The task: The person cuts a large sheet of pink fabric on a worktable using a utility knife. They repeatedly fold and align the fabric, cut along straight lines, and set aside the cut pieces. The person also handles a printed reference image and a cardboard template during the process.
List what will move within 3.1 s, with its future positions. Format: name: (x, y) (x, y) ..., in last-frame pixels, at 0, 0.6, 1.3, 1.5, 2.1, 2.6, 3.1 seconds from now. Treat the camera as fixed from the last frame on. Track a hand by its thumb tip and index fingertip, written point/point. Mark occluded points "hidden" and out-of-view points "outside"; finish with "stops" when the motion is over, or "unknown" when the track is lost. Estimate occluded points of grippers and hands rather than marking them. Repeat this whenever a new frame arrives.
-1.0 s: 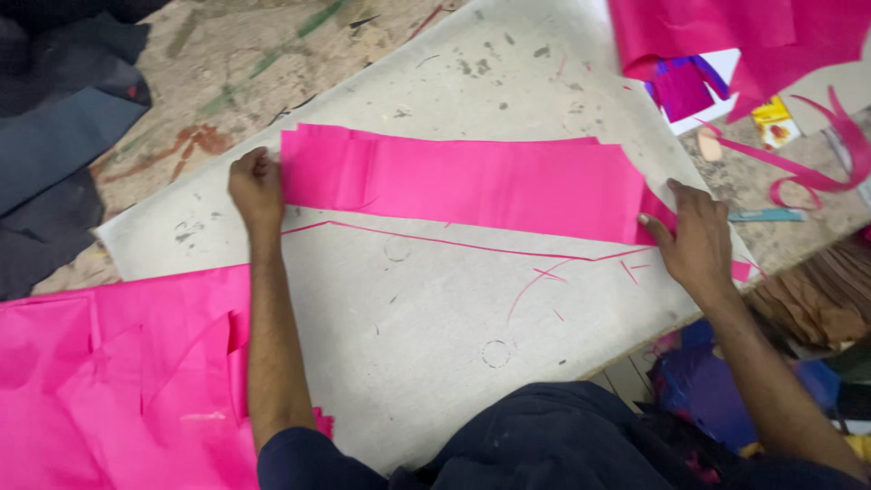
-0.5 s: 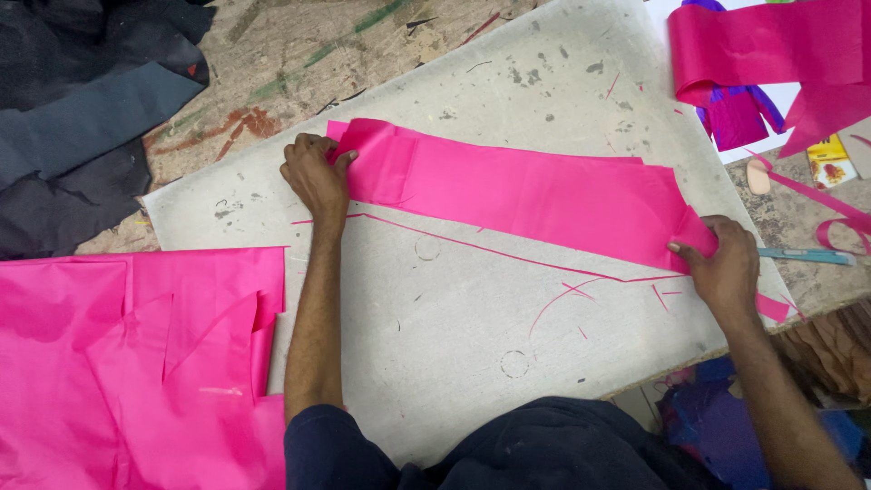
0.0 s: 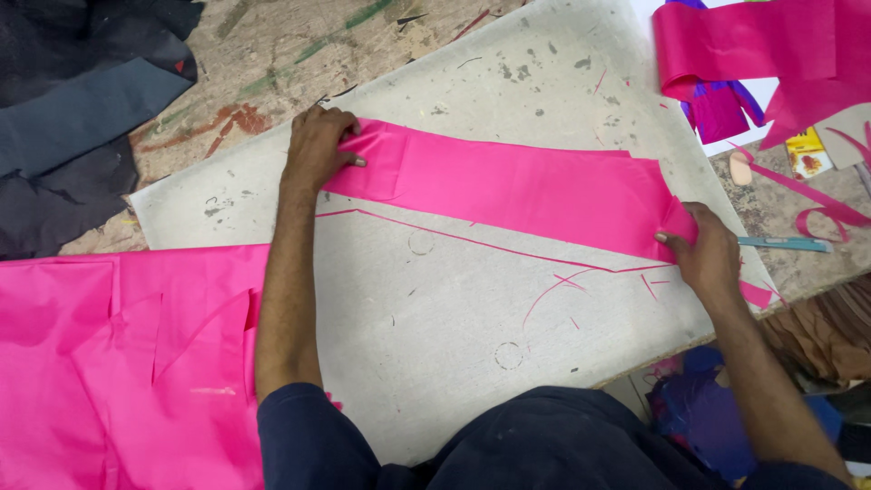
long pink fabric panel: (510, 188) (537, 189) (359, 368) (400, 318) (389, 323) (486, 350) (465, 328)
left hand: (362, 165)/(354, 132) (382, 222)/(390, 227) (205, 382)/(195, 383) (255, 313)/(245, 304) (277, 319)/(274, 292) (498, 358)/(459, 270) (388, 307)/(377, 304)
right hand: (656, 233)/(682, 207) (652, 241)/(695, 188) (659, 315)/(648, 306) (626, 309)/(621, 295) (548, 395)/(527, 365) (551, 382)/(530, 361) (553, 399)/(532, 374)

